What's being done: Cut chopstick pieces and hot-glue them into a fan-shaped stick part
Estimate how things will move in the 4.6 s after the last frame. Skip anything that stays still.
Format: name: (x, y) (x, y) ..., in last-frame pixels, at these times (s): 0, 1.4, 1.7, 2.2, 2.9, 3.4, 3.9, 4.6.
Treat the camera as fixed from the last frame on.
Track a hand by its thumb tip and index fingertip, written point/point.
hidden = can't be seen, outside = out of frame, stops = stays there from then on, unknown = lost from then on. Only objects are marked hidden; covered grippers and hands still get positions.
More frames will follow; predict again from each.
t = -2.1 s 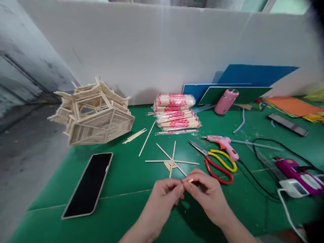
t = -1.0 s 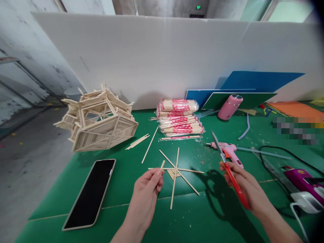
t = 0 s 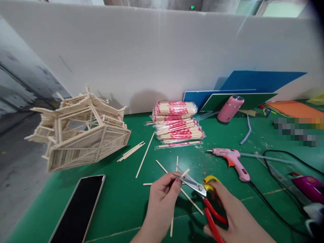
scissors with red and yellow handles: (206, 196) (208, 204) (208, 204) (209, 207) (208, 212) (205, 208) (208, 209) (204, 200)
short wooden chopstick piece: (183, 175) (187, 181) (187, 181) (189, 187) (188, 188) (186, 183) (189, 192) (184, 178)
left hand: (183, 179)/(186, 180) (185, 186)/(192, 191) (185, 185)/(192, 189) (187, 190)/(192, 199) (185, 192)/(191, 203) (180, 190)/(186, 198) (189, 196)/(195, 209) (182, 184)/(187, 191)
right hand: (208, 224)/(204, 187) (204, 217)/(204, 199) (205, 219)/(204, 199) (205, 230)/(203, 197) (207, 232)/(203, 210) (203, 222)/(200, 203) (205, 228)/(203, 197) (200, 213)/(200, 201)

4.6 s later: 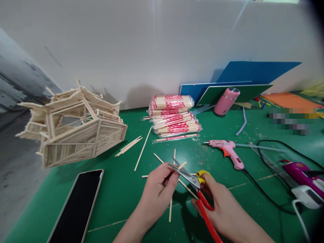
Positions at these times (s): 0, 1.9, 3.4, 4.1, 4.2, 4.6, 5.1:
scissors with red and yellow handles: (199, 187) (213, 187) (205, 192) (202, 190) (202, 191) stops
short wooden chopstick piece: (180, 167) (202, 169) (189, 173) (189, 170) (189, 170) stops
left hand: (178, 173)/(183, 179) (196, 175)/(200, 180) (188, 176)/(192, 188) (183, 175)/(191, 182) (182, 175)/(189, 184) (182, 174)/(186, 187) (182, 174)/(188, 180)
right hand: (196, 199)/(196, 189) (207, 199)/(204, 180) (201, 206)/(197, 188) (198, 206)/(195, 182) (197, 205)/(194, 186) (198, 207)/(194, 193) (197, 209)/(194, 192)

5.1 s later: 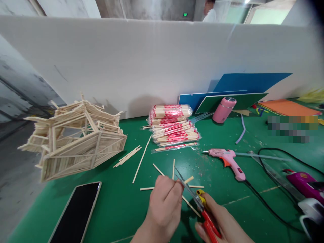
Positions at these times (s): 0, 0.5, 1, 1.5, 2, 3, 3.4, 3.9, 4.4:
scissors with red and yellow handles: (202, 208) (203, 209) (202, 207) (201, 208) (203, 201) (207, 204) (205, 199) (204, 199) (205, 203)
left hand: (180, 188)/(186, 195) (180, 190)/(186, 198) (180, 191)/(186, 189) (179, 191)/(185, 185) (181, 187)/(189, 195) (186, 193)/(186, 195) (185, 185)/(188, 193) (183, 188)/(191, 196) (185, 190)/(189, 201)
right hand: (197, 227)/(194, 207) (197, 225)/(195, 210) (197, 226)/(195, 207) (196, 229)/(193, 215) (199, 221)/(197, 190) (203, 221)/(201, 201) (202, 213)/(201, 204) (200, 218)/(198, 192) (202, 216)/(200, 206)

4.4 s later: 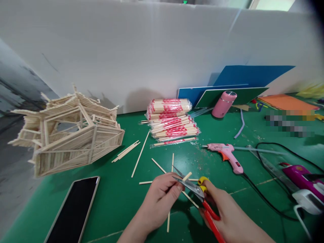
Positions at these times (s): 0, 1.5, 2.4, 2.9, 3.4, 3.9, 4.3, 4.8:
scissors with red and yellow handles: (203, 196) (204, 194) (204, 193) (206, 196) (203, 186) (201, 183) (200, 182) (197, 179)
short wooden chopstick piece: (185, 178) (186, 178) (186, 177) (188, 178) (184, 169) hidden hidden hidden
left hand: (184, 184)/(188, 194) (185, 180)/(186, 191) (182, 183)/(190, 186) (183, 185)/(191, 193) (187, 176)/(182, 165) (188, 165)/(189, 175) (189, 166)/(189, 177) (188, 163)/(187, 174)
right hand: (201, 209)/(198, 198) (201, 210)/(199, 186) (200, 206)/(199, 185) (203, 208)/(199, 194) (202, 195)/(202, 185) (201, 190)/(206, 184) (199, 188)/(204, 180) (197, 185)/(201, 178)

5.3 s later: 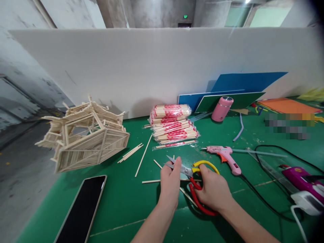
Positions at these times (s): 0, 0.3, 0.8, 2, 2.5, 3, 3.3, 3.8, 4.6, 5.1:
scissors with red and yellow handles: (193, 174) (194, 175) (193, 176) (197, 174) (202, 175) (202, 174) (202, 175) (200, 180) (202, 186) (201, 189)
short wooden chopstick piece: hidden hidden hidden hidden hidden hidden hidden (184, 162) (186, 168) (184, 170)
left hand: (181, 157)/(180, 168) (181, 158)/(180, 170) (180, 158)/(180, 170) (186, 157)/(185, 169) (190, 158)/(188, 170) (192, 158)/(191, 169) (194, 159)/(194, 169) (182, 170)/(185, 174) (186, 171)/(189, 179) (184, 176)/(184, 181)
right hand: (196, 182)/(199, 176) (197, 182)/(199, 177) (197, 182)/(199, 177) (204, 182)/(202, 178) (205, 182)/(205, 176) (204, 182)/(206, 173) (201, 181)/(205, 174) (197, 190)/(197, 181) (196, 198)/(197, 182) (197, 200)/(197, 188)

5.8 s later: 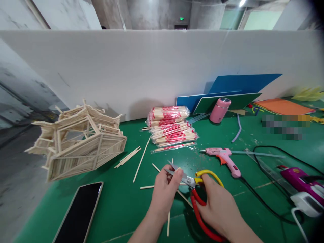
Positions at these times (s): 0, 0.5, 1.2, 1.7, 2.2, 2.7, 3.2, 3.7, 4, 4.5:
scissors with red and yellow handles: (196, 185) (194, 181) (201, 183) (202, 183) (205, 182) (208, 180) (207, 179) (197, 182) (190, 183) (190, 181)
short wooden chopstick piece: hidden hidden hidden hidden (193, 170) (197, 168) (193, 164) (179, 162) (171, 162) (173, 161)
left hand: (182, 168)/(179, 176) (182, 160)/(181, 174) (194, 162)/(189, 178) (195, 163)/(191, 177) (198, 164)/(193, 178) (203, 164)/(197, 180) (194, 170)/(195, 174) (176, 169)/(181, 175) (169, 169)/(173, 170) (169, 168)/(174, 171)
right hand: (197, 193)/(199, 186) (194, 185)/(197, 177) (201, 191)/(202, 183) (202, 191)/(203, 185) (205, 191)/(204, 183) (206, 192)/(206, 183) (206, 187)/(205, 180) (197, 202)/(195, 186) (194, 207)/(190, 188) (193, 209)/(190, 184)

